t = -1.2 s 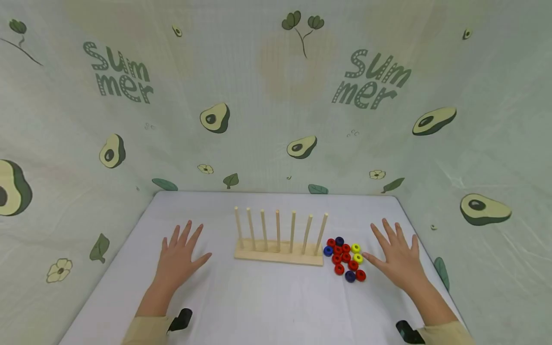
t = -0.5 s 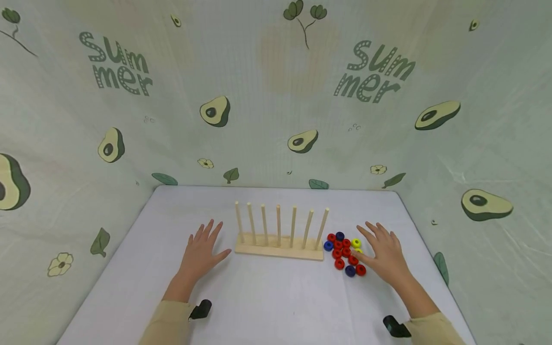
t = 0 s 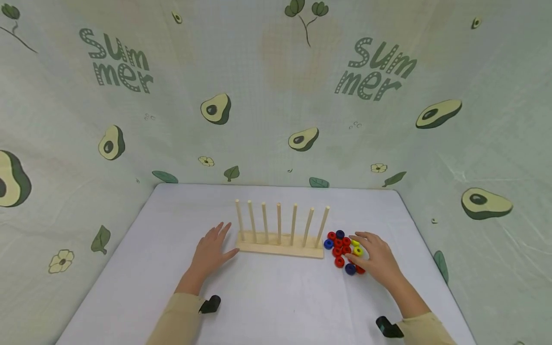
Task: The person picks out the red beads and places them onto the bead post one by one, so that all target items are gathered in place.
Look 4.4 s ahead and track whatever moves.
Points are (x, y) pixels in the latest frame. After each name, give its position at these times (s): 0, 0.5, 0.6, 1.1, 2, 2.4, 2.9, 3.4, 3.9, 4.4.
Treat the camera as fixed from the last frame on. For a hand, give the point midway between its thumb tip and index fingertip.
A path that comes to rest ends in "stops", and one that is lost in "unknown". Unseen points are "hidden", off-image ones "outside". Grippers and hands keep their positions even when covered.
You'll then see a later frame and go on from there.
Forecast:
red ring bead: (339, 263) (339, 263) (339, 263) (339, 263) (339, 263) (340, 261) (340, 260) (333, 257) (319, 256) (304, 250)
right hand: (352, 250) (349, 256) (347, 258) (344, 262) (341, 268) (340, 267) (340, 265) (334, 262) (319, 261) (303, 255)

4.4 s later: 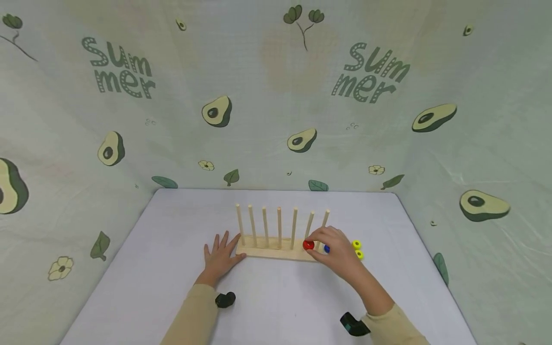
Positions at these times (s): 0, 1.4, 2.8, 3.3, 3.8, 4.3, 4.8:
red ring bead: (309, 245) (290, 206) (282, 203) stops
right hand: (308, 251) (289, 211) (281, 206) stops

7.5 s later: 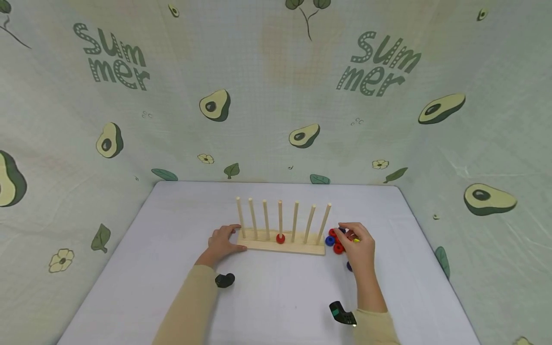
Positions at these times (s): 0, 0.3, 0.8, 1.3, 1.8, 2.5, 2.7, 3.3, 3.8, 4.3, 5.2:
red ring bead: (338, 249) (338, 249) (338, 249) (338, 249) (338, 249) (338, 249) (338, 249) (340, 245) (342, 239) (342, 232) (329, 227)
right hand: (340, 229) (343, 235) (346, 242) (344, 247) (342, 249) (342, 252) (342, 252) (344, 248) (344, 242) (346, 233) (331, 229)

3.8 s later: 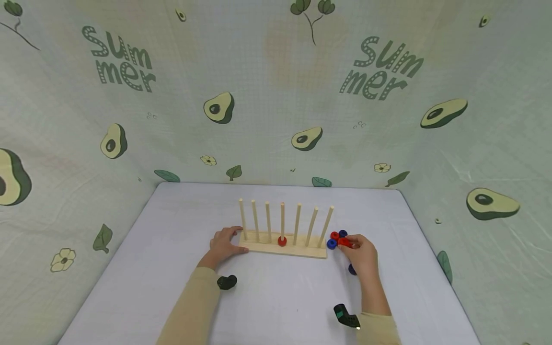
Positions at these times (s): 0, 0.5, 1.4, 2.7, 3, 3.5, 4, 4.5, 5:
red ring bead: (344, 241) (344, 235) (332, 228) (301, 222) (298, 217) (295, 211) (291, 209) (286, 207) (284, 205)
right hand: (346, 245) (348, 236) (334, 232) (300, 224) (296, 219) (294, 212) (289, 211) (284, 209) (283, 207)

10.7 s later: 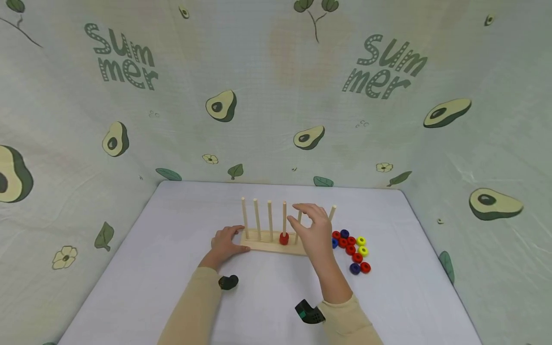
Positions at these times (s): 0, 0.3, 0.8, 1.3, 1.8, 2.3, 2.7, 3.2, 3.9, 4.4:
right hand: (292, 213) (301, 218) (323, 223) (344, 233) (358, 243) (368, 253) (372, 259) (370, 263) stops

